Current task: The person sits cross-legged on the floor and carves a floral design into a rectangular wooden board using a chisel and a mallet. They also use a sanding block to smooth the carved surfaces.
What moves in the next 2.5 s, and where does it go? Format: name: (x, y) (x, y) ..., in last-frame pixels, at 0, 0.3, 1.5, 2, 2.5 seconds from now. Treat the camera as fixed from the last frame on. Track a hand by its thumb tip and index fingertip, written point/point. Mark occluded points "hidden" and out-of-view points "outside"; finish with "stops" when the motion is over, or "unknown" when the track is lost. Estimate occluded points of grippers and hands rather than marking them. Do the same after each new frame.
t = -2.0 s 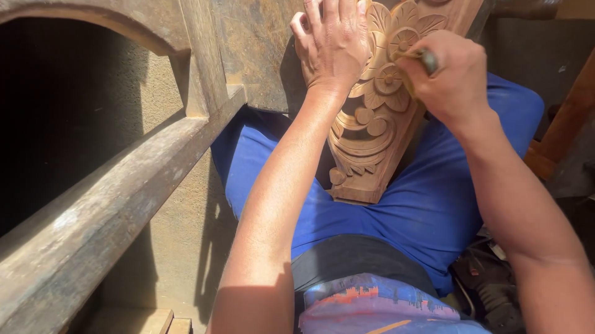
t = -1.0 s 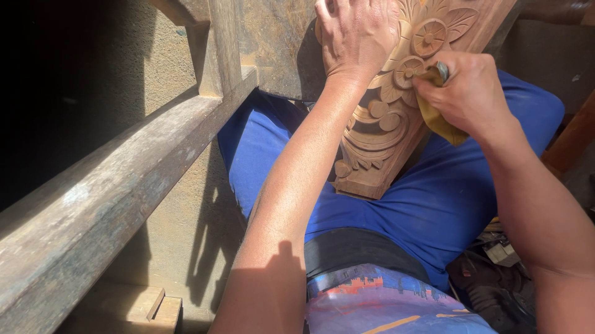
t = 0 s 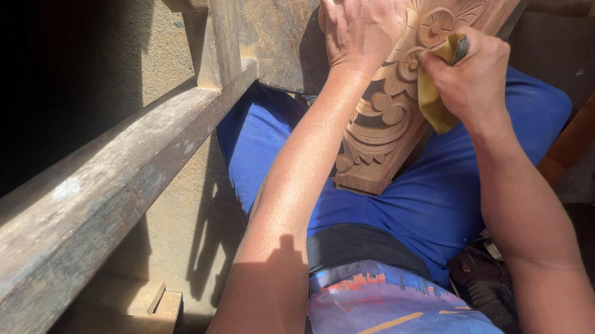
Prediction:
folded yellow and grey sandpaper: (437, 83) (441, 87) (457, 80) (440, 133) (419, 170)
left hand: outside/(385, 12) outside/(387, 10) outside/(386, 12) (366, 12)/outside unknown
right hand: (425, 51)/(446, 63) (430, 56)/(453, 71) (450, 52)/(460, 51) (436, 111)/(447, 108) (403, 156)/(409, 154)

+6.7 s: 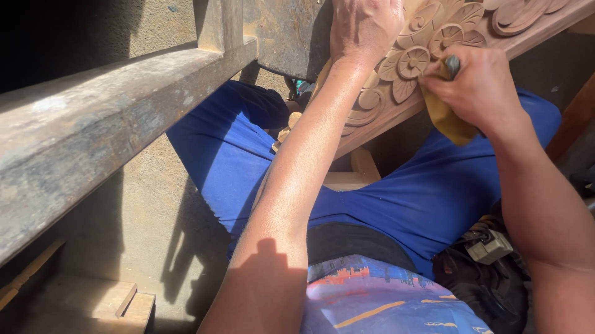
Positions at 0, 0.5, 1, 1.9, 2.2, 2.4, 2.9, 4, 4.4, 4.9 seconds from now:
folded yellow and grey sandpaper: (444, 97) (420, 88) (473, 133) hidden hidden hidden hidden hidden hidden hidden
small reddish sandpaper strip: hidden hidden hidden hidden (575, 30) (427, 60) (425, 51) (412, 65) (413, 61) (507, 38)
right hand: (422, 71)/(440, 75) (417, 56)/(430, 61) (469, 113)/(479, 112) unknown

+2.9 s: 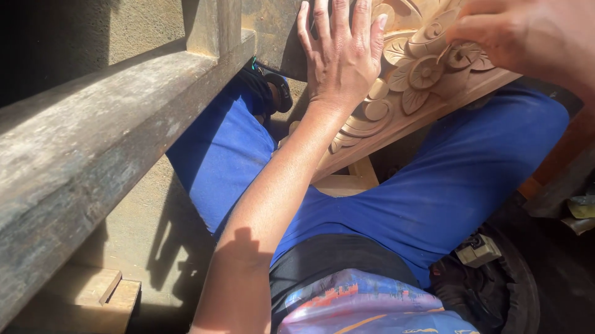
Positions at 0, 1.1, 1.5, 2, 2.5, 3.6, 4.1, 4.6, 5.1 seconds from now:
small reddish sandpaper strip: (444, 52) (430, 68) (432, 64) (543, 44) (533, 36) (529, 53) (513, 115) (501, 143) (486, 96)
left hand: (383, 16)/outside (384, 16)/outside (386, 16)/outside (395, 19)/outside outside outside (455, 111)/(479, 63) (404, 143)/(399, 114) outside
right hand: (462, 35)/(448, 45) (443, 50)/(442, 62) (439, 49)/(456, 66) (555, 41)/(556, 48) (542, 35)/(539, 37) (510, 50)/(514, 67) (518, 121)/(520, 120) (503, 149)/(508, 146) (488, 101)/(484, 108)

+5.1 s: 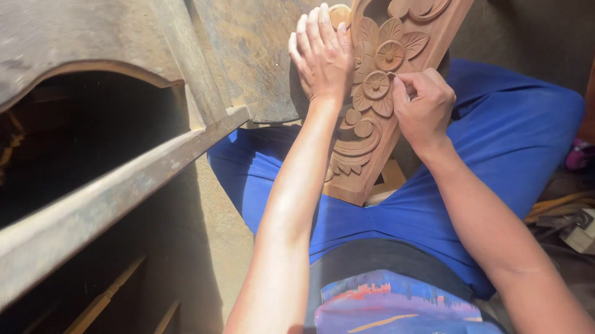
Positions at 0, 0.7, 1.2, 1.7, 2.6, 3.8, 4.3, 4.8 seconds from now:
small reddish sandpaper strip: (394, 77) (388, 67) (387, 69) (392, 87) (432, 67) (433, 67) (433, 59) (441, 48)
left hand: (339, 27)/(321, 7) (337, 19)/(319, 3) (338, 20)/(320, 9) (339, 22)/(319, 13) (338, 23)/(319, 10) (335, 23)/(319, 22) stops
right hand: (400, 80)/(399, 86) (392, 72)/(394, 82) (390, 69)/(392, 80) (387, 78)/(388, 90) (433, 61)/(445, 65) (430, 49)/(428, 59) (430, 42)/(428, 59) (436, 33)/(432, 56)

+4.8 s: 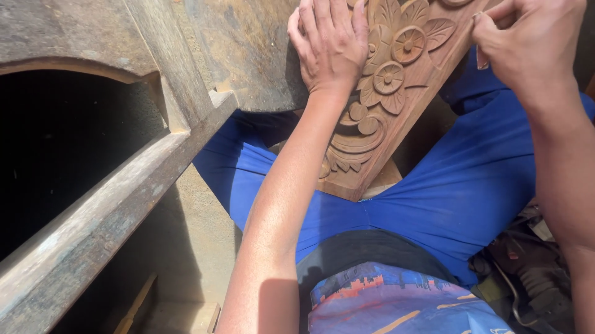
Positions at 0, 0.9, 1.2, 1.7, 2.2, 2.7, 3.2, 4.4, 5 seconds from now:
carved wooden floral panel: (407, 45) (407, 45) (409, 42) (405, 46) (405, 55) (393, 56) (385, 41) (383, 62) (378, 60)
small reddish sandpaper strip: (482, 46) (549, 12) (479, 98) (445, 161) (457, 205) (460, 186) (550, 154) hidden hidden
left hand: (357, 1)/outside (357, 1)/(344, 9) (361, 18)/outside (360, 173)/(359, 151) (388, 201)/(387, 178) (316, 176)/(335, 160) (330, 160)/(346, 143) (394, 176)/(395, 164) (449, 198)/(469, 193)
right hand: (479, 25)/(469, 55) (522, 22)/(528, 27) (482, 100)/(486, 97) (449, 164)/(451, 156) (461, 207)/(464, 202) (469, 188)/(467, 183) (552, 161)/(557, 154) outside (446, 211)/(448, 181)

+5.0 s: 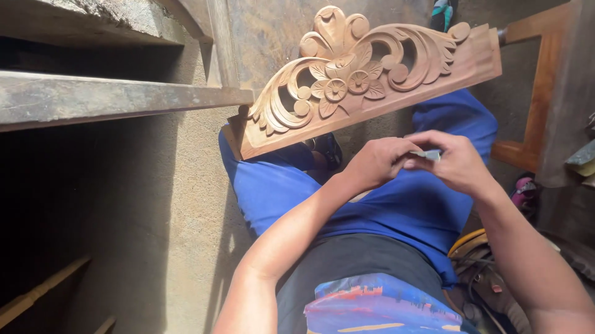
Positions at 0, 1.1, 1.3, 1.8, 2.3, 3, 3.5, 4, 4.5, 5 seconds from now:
folded yellow and grey sandpaper: (426, 155) (367, 56) (355, 69) (362, 67) (362, 71) (365, 65) (355, 73) (351, 69) (350, 75) (342, 68)
left hand: (408, 161)/(421, 154) (291, 29)/(282, 22) (292, 31)/(282, 23) (294, 33)/(283, 31) (297, 39)/(291, 42) (293, 34)/(288, 34) stops
right hand: (405, 167)/(405, 143) (378, 51)/(376, 49) (364, 65)/(356, 62) (365, 64)/(362, 63) (362, 66)/(361, 64) (352, 63)/(368, 62) (344, 74)/(354, 68) (340, 63)/(356, 67) (339, 67)/(356, 72) (328, 63)/(346, 64)

